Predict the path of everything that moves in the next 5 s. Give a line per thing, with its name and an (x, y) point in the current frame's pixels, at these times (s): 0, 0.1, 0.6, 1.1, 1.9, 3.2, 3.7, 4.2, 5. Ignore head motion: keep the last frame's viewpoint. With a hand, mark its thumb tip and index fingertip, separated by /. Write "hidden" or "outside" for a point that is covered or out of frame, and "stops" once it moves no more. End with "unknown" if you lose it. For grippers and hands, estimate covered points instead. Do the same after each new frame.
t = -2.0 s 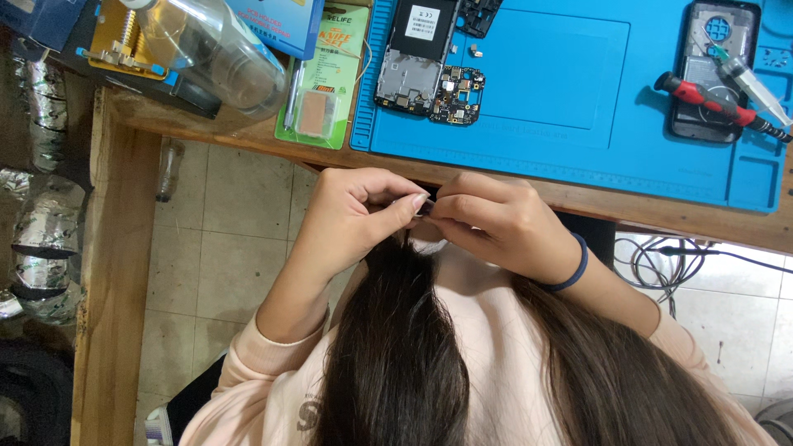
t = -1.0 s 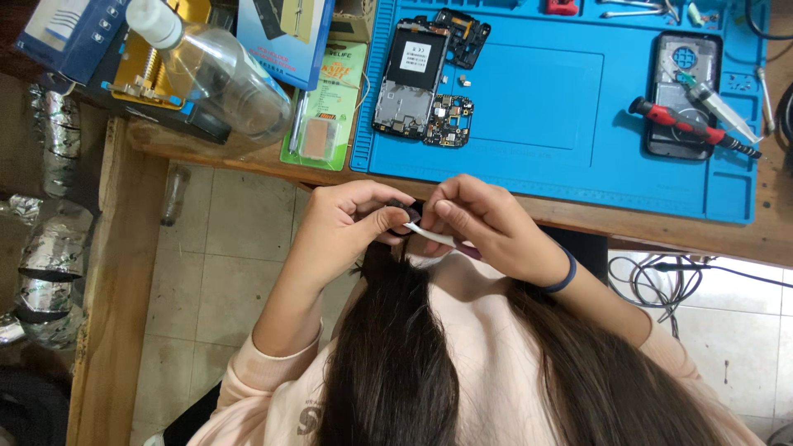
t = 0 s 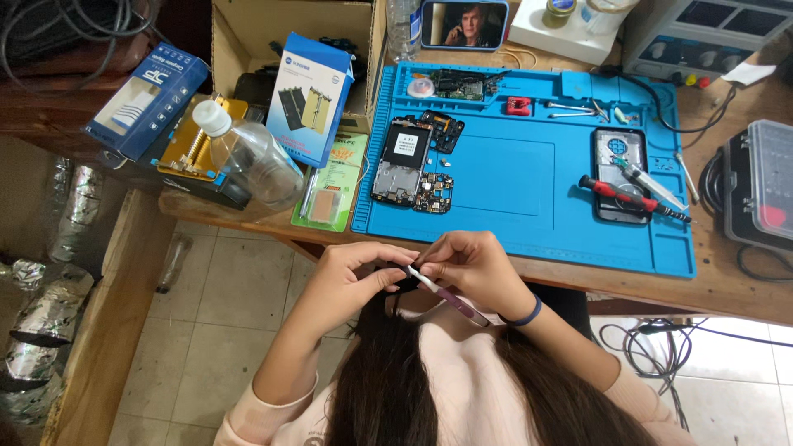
white and purple toothbrush: (441, 291) (442, 290) (429, 265) (430, 272) (433, 272) (436, 269) (435, 276) (448, 288) (448, 291)
left hand: (408, 270)/(413, 262) (407, 272)/(410, 260) (406, 250)/(401, 227) (399, 241)/(398, 237) (416, 245)/(412, 250) (424, 249)/(414, 252) (422, 243)/(411, 264) (432, 249)/(414, 271) (434, 253)/(416, 286)
right hand: (422, 266)/(429, 264) (423, 266)/(436, 262) (421, 259)/(409, 270) (425, 265)/(420, 284) (424, 266)/(416, 287) (429, 263)/(427, 289) (426, 262)/(431, 290) (434, 269)/(440, 297) (430, 276)/(418, 300)

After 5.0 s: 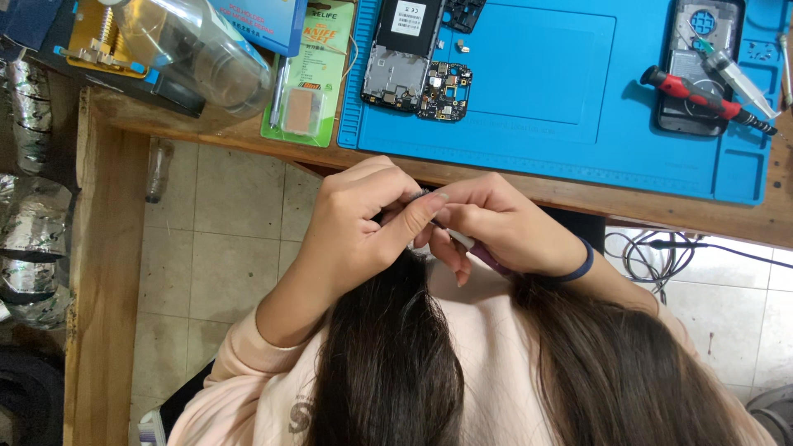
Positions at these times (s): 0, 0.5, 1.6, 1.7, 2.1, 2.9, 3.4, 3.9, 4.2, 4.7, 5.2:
white and purple toothbrush: (460, 238) (453, 231) (468, 234) (465, 235) (463, 231) (465, 191) (469, 173) (472, 175) (469, 177) (468, 176) (466, 187)
left hand: (443, 191)/(418, 233) (447, 194)/(417, 224) (440, 185)/(414, 218) (435, 184)/(408, 215) (435, 192)/(413, 208) (428, 159)/(440, 143) (435, 144)/(451, 129) (446, 159)/(445, 133) (446, 160)/(449, 143) (446, 156)/(448, 139) (437, 146)/(434, 128)
right hand: (435, 213)/(420, 243) (443, 223)/(434, 253) (448, 209)/(425, 229) (458, 187)/(435, 208) (456, 180)/(437, 178) (444, 178)/(428, 175) (451, 170)/(438, 167) (456, 174)/(432, 157) (456, 166)/(433, 165) (458, 166)/(432, 169) (452, 194)/(448, 172)

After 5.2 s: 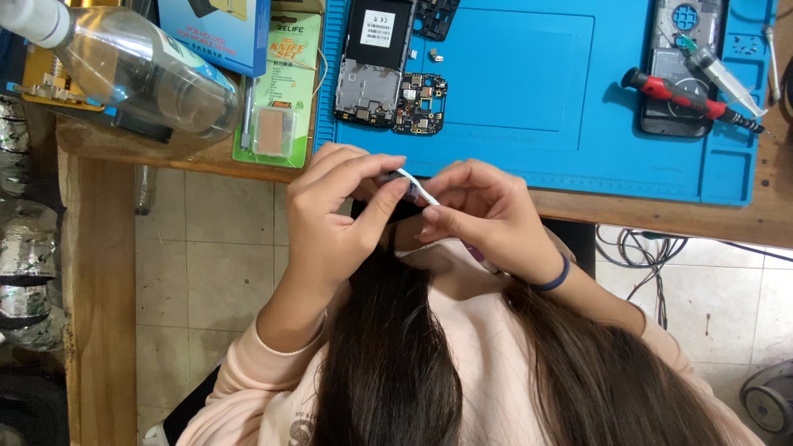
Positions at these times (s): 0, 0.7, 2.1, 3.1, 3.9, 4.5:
white and purple toothbrush: (442, 212) (427, 238) (448, 220) (449, 225) (457, 239) (454, 242)
left hand: (407, 176)/(402, 158) (391, 201)/(388, 195) (398, 192)/(403, 187) (406, 196)/(406, 186) (422, 205)/(425, 202) (411, 211)/(414, 206)
right hand: (430, 216)/(425, 193) (418, 224)/(406, 223) (428, 204)/(414, 191) (429, 210)/(410, 204) (439, 211)/(429, 215) (441, 209)/(437, 206)

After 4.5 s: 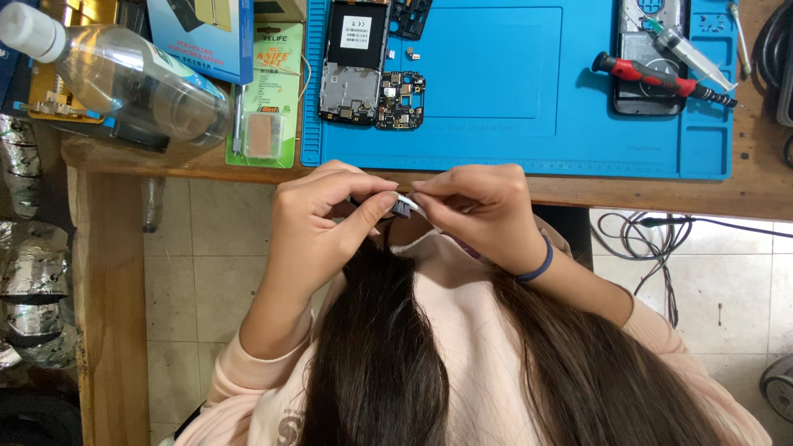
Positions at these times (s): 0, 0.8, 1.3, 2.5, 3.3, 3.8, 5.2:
white and purple toothbrush: (435, 223) (440, 225) (436, 227) (410, 206) (433, 180) (422, 203) (438, 220)
left hand: (391, 194)/(393, 189) (398, 193)/(398, 190) (388, 194)/(388, 189) (339, 175)/(346, 168) (350, 226)/(321, 217) (382, 169)/(373, 123) (418, 188)/(431, 156)
right hand: (423, 194)/(418, 191) (418, 205)/(409, 198) (451, 182)/(442, 206) (416, 203)/(399, 192) (440, 169)/(418, 182) (428, 187)/(399, 203) (429, 175)/(425, 184)

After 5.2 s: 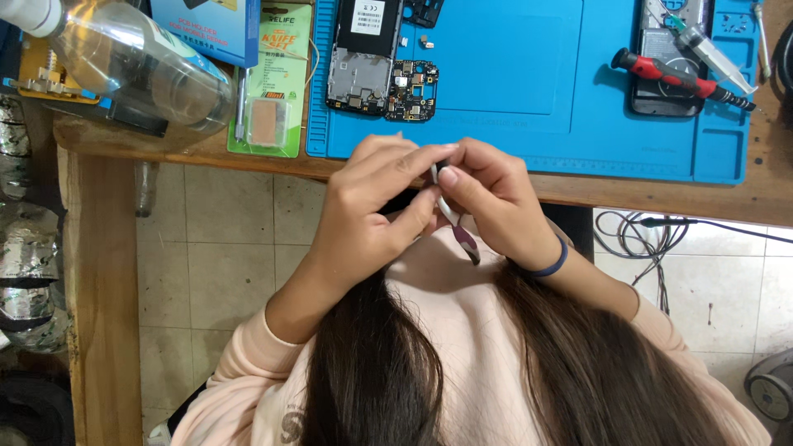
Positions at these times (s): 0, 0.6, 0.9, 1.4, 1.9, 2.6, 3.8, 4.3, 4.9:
white and purple toothbrush: (451, 218) (451, 196) (451, 210) (455, 216) (452, 220) (454, 219) (449, 212) stops
left hand: (433, 185)/(449, 152) (472, 127)/(484, 89) (470, 151)/(489, 122) (476, 158)/(491, 142) (478, 154)/(490, 135) (486, 163)/(497, 138) (470, 157)/(484, 128) (476, 167)/(488, 137) (474, 168)/(483, 137)
right hand: (443, 171)/(437, 180) (484, 130)/(462, 116) (489, 153)/(500, 178) (496, 169)/(489, 170) (496, 165)/(490, 162) (502, 149)/(497, 175) (496, 163)/(480, 179) (492, 166)/(491, 193) (505, 166)/(497, 163)

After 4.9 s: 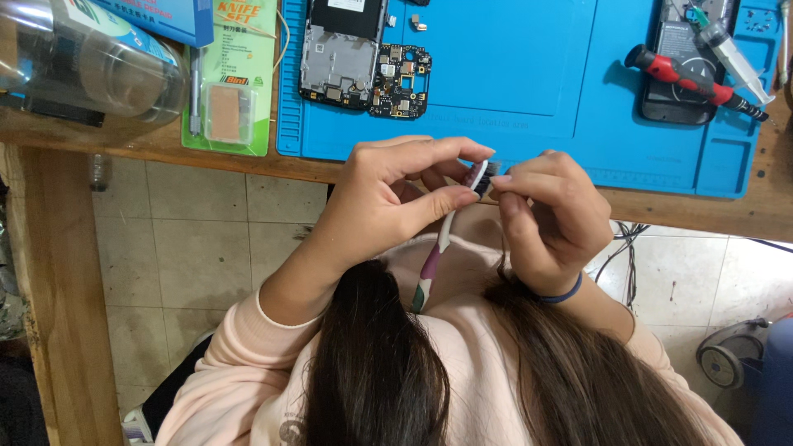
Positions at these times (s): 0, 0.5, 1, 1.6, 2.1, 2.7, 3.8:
right hand: (511, 192)/(501, 185) (499, 186)/(496, 177) (485, 183)/(488, 180) (482, 178)/(491, 179) (482, 184)/(489, 182) (483, 184)/(494, 185) (493, 201)/(490, 193)

